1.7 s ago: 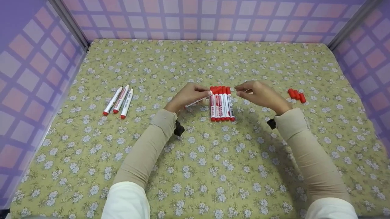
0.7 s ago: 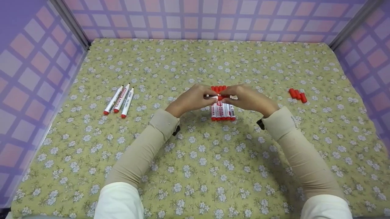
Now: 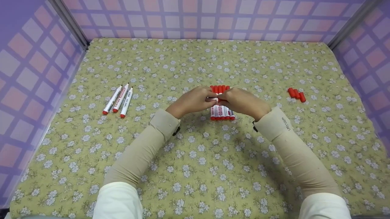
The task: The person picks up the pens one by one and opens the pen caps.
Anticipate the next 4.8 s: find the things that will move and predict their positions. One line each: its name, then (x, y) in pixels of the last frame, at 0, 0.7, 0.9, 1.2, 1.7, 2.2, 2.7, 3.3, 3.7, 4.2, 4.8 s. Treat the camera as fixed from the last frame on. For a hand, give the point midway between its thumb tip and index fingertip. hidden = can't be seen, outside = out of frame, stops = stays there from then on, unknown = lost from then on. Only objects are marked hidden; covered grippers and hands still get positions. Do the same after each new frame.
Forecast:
left hand: (215, 101) (214, 102) (213, 103) (213, 103) (210, 104) (213, 103) (214, 103) (212, 104) (216, 101) (210, 101) (208, 98)
right hand: (217, 103) (217, 101) (217, 103) (215, 101) (215, 103) (213, 101) (214, 101) (215, 101) (216, 99) (216, 97) (217, 94)

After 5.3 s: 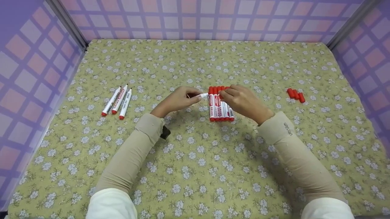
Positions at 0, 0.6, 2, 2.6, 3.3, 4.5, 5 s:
white marker pen: (197, 97) (184, 94) (143, 99) (132, 101) (131, 103) hidden (130, 104)
red pen cap: hidden hidden hidden hidden hidden (238, 90) (251, 84)
left hand: (201, 95) (189, 89) (147, 86) (134, 90) (133, 94) (143, 86) (164, 88)
right hand: (218, 95) (220, 95) (223, 96) (222, 97) (223, 97) (235, 89) (247, 83)

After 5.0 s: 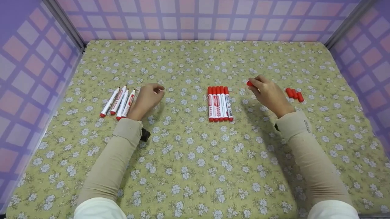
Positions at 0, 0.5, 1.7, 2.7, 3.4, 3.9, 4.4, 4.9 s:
red pen cap: (250, 83) (266, 79) (300, 86) (304, 96) stops
left hand: (162, 88) (183, 93) (204, 98) (207, 99) stops
right hand: (246, 83) (261, 78) (296, 83) (302, 93) (302, 93) unknown

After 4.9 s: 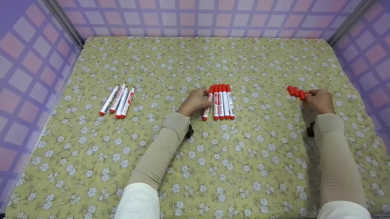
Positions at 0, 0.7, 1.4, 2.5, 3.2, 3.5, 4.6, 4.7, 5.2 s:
white marker pen: (207, 106) (205, 106) (200, 100) (201, 96) (203, 96) (203, 96) (203, 98) stops
red pen cap: (211, 89) (211, 87) (213, 82) (215, 93) (216, 97) (217, 96) hidden hidden hidden
left hand: (209, 99) (208, 94) (206, 86) (207, 93) (209, 95) (210, 97) (211, 100) stops
right hand: (304, 91) (305, 90) (293, 80) (238, 83) (214, 93) (210, 97) (210, 99) stops

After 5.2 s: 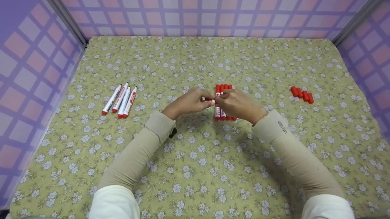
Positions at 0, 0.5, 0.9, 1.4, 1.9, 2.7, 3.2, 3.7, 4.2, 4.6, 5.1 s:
white marker pen: (205, 100) (205, 99) (201, 98) (192, 93) (175, 93) (150, 97) (140, 100) (136, 101) stops
left hand: (214, 101) (211, 100) (204, 98) (194, 91) (181, 86) (153, 84) (144, 88) (140, 90) (139, 93) (140, 93) (138, 87)
right hand: (214, 101) (214, 100) (218, 97) (219, 97) (221, 97) (222, 99) (221, 101) (221, 103) (221, 104) (223, 104) (224, 100)

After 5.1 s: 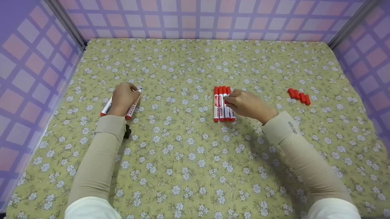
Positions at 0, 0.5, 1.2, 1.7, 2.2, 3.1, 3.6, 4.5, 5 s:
red pen cap: hidden (234, 94) (255, 84) (274, 80) (296, 82) (311, 94) (310, 96) stops
left hand: (137, 89) (146, 84) (171, 87) (186, 92) (199, 98) (206, 101) (208, 101) (211, 98) (214, 98)
right hand: (223, 102) (230, 93) (251, 82) (270, 78) (291, 79) (307, 91) (307, 94) stops

